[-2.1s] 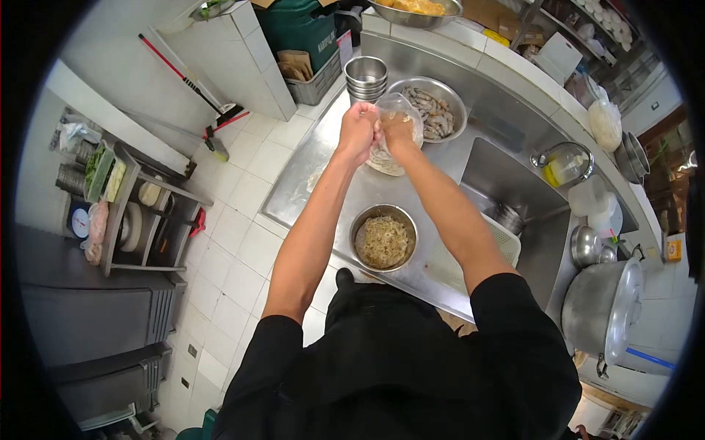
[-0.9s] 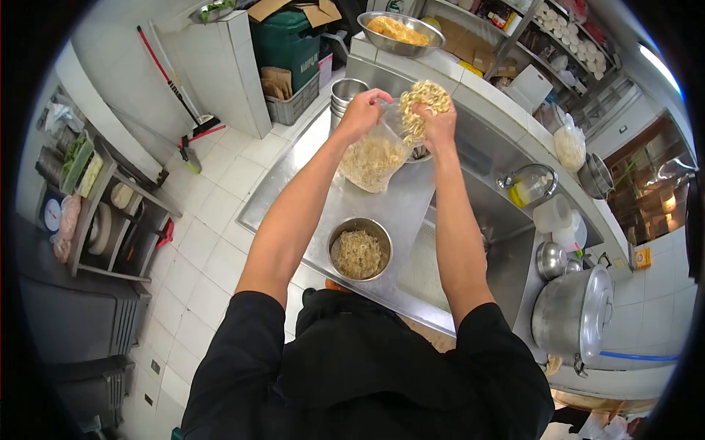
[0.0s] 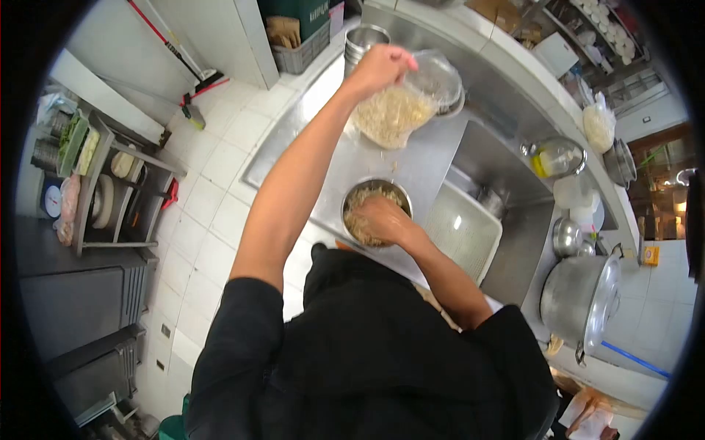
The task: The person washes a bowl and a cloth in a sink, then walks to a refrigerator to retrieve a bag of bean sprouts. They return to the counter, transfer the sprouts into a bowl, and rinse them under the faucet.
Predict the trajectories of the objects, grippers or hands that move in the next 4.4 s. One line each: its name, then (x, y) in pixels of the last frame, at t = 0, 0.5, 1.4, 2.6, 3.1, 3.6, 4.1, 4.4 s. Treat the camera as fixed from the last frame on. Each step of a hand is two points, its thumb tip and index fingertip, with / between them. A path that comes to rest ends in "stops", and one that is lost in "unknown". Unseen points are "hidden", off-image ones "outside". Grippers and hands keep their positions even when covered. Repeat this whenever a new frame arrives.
clear plastic bag of bean sprouts: (399, 108) (397, 112) (399, 125) (400, 116) (387, 118) (403, 115) stops
handful of bean sprouts: hidden hidden hidden (443, 80) (449, 124) (374, 216) hidden hidden
left hand: (404, 65)/(413, 64) (396, 88)/(407, 62) (403, 98)/(410, 68) (412, 66)/(412, 40) (412, 65)/(415, 41) (414, 66)/(419, 47) (409, 70)/(418, 57) (401, 82)/(414, 69)
right hand: (369, 223)/(359, 213) (386, 94)/(391, 85) (384, 102)/(387, 98) (439, 73)/(439, 59) (445, 124)/(452, 96) (383, 212)/(371, 199) (383, 205)/(377, 196) (376, 202)/(374, 196)

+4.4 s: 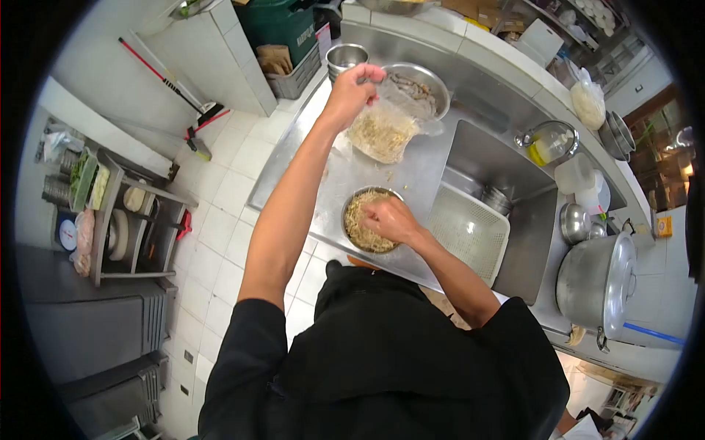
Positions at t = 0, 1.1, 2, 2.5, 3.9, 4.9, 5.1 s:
small crumpled plastic bag: (309, 164) (309, 164) (309, 164) (309, 164) (309, 164) (321, 303) outside
left hand: (373, 94)/(384, 80) (354, 89)/(361, 80) (442, 219)/(435, 191) (433, 212)/(422, 181) (310, 121)/(295, 114) (300, 316)/(291, 298) outside
right hand: (367, 210)/(365, 205) (405, 105)/(404, 100) (498, 169)/(497, 163) (479, 201)/(475, 198) (603, 182)/(607, 189) (481, 206)/(480, 195) (457, 231)/(454, 221)

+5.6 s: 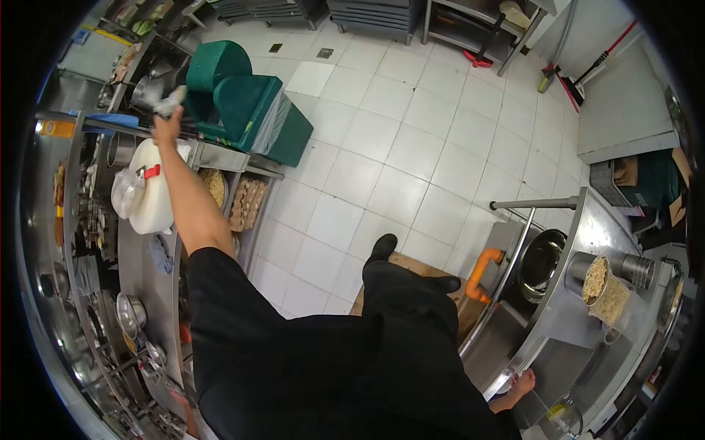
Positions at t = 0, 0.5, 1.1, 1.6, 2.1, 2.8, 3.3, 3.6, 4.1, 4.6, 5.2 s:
clear plastic bag of bean sprouts: (611, 301) (611, 301) (611, 301) (611, 301) (611, 301) (596, 333) (578, 349) (576, 339) (567, 352) (582, 382) (591, 372)
left hand: (179, 107)/(157, 115) (410, 216)/(412, 220) (553, 388)/(548, 384) (547, 429)/(542, 424) (544, 372)/(544, 369) (601, 354)/(623, 347) (583, 371)/(585, 370) (599, 358)/(595, 360) (608, 348)/(604, 342) (611, 337)/(607, 354) (599, 364)/(599, 366)
right hand: (526, 371)/(529, 367) (536, 375)/(526, 377) (557, 404)/(559, 401) (571, 403)/(577, 396) (556, 367)/(560, 363) (619, 358)/(622, 358) (600, 378)/(603, 381) (589, 353)/(599, 361) (587, 380)/(588, 380) (623, 399)/(617, 396) (628, 403)/(617, 407)

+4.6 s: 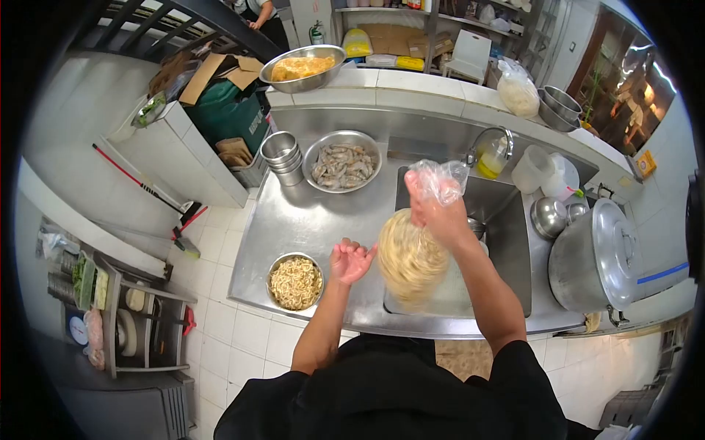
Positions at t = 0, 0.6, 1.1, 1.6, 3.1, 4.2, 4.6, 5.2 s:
clear plastic bag of bean sprouts: (414, 249) (411, 199) (438, 219) (420, 229) (355, 233) (363, 262) stops
left hand: (337, 240)/(361, 234) (382, 231)/(391, 213) (421, 196)/(458, 190) (403, 216)/(404, 211) (356, 233)/(351, 234) (355, 232)/(359, 225) (351, 227)/(353, 224) (352, 233)/(356, 229)
right hand: (403, 183)/(404, 197) (419, 125)/(435, 137) (431, 143)/(439, 135) (415, 178)/(428, 181) (370, 246)/(366, 239) (361, 228)/(365, 225) (361, 229)/(362, 226) (363, 236)/(363, 233)

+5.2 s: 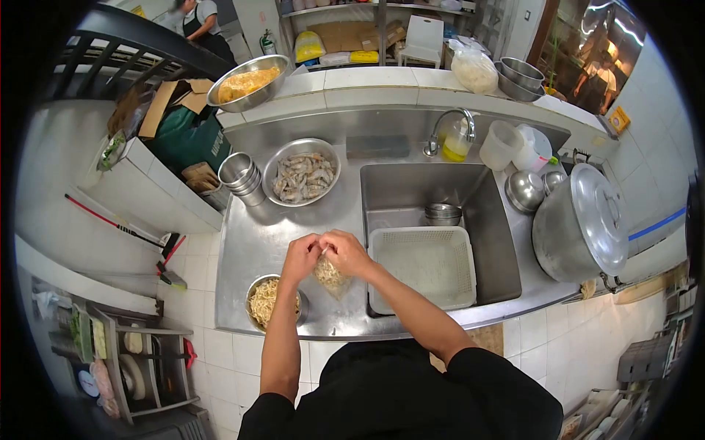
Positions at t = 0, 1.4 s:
clear plastic bag of bean sprouts: (331, 274) (280, 226)
steel bowl of bean sprouts: (268, 302) (297, 295)
left hand: (318, 247)/(322, 242) (283, 310)/(283, 319)
right hand: (328, 249)/(328, 246) (442, 159)/(448, 155)

